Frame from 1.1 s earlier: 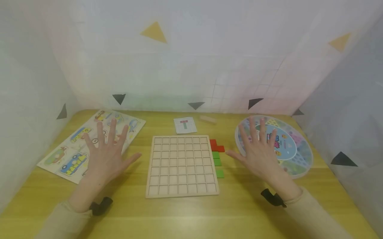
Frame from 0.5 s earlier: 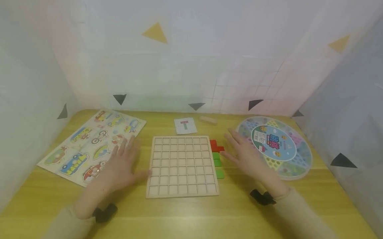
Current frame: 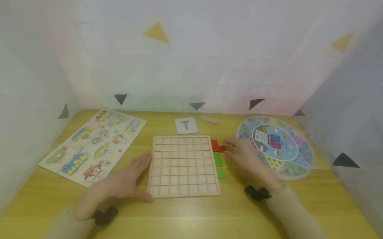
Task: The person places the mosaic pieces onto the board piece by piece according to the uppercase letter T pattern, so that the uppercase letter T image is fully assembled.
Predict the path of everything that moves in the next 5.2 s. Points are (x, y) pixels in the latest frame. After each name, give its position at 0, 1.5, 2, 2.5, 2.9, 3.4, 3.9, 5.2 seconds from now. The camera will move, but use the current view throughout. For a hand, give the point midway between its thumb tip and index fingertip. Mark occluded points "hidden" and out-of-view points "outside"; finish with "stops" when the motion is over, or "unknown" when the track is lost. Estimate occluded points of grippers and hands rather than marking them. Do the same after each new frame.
red square tile: (221, 149) (222, 150) (222, 151) (224, 149) (223, 147) (221, 147) (217, 149) (181, 141)
right hand: (227, 146) (226, 150) (226, 150) (228, 149) (227, 147) (225, 148) (220, 150) (185, 141)

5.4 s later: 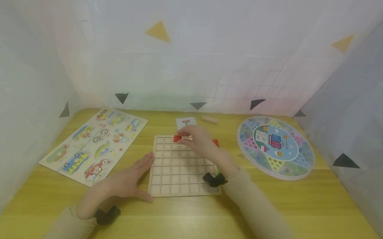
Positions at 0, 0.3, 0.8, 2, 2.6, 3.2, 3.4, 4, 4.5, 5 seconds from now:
red square tile: (178, 139) (171, 139) (171, 144) (175, 146) stops
right hand: (181, 139) (175, 139) (175, 143) (178, 145) (178, 145) (178, 145) (178, 145) (181, 137) (193, 126) (224, 128)

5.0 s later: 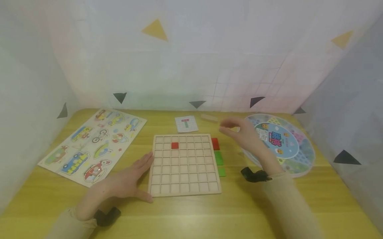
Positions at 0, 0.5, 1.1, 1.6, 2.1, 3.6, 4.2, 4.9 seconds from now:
right hand: (223, 126) (232, 130) (226, 139) (224, 145) (223, 145) stops

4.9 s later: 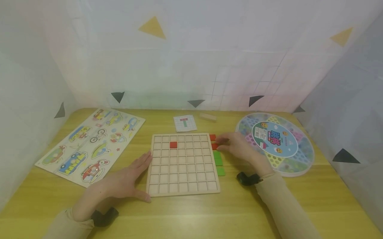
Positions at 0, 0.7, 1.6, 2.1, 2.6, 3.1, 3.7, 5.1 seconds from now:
red square tile: (215, 146) (216, 142) (215, 141) (213, 141) (206, 140) (188, 140) (176, 141) (179, 144)
right hand: (220, 145) (223, 142) (221, 140) (219, 141) (212, 140) (194, 139) (182, 140) (185, 143)

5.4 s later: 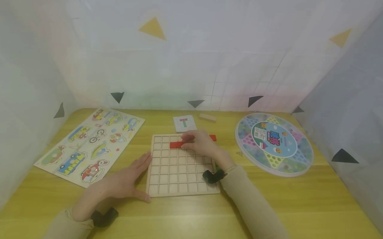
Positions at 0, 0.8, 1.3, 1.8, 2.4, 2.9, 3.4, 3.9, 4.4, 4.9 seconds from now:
right hand: (185, 143) (186, 143) (186, 144) (186, 144) (186, 142) (193, 133) (206, 133) (212, 132) (219, 135) (218, 138)

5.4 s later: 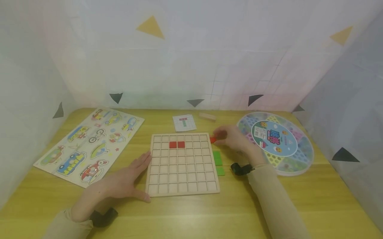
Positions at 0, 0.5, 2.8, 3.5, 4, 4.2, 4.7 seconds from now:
red square tile: (213, 140) (213, 140) (209, 134) (201, 135) (190, 133) (188, 138) (185, 140)
right hand: (217, 139) (218, 140) (213, 135) (204, 137) (195, 136) (193, 139) (190, 142)

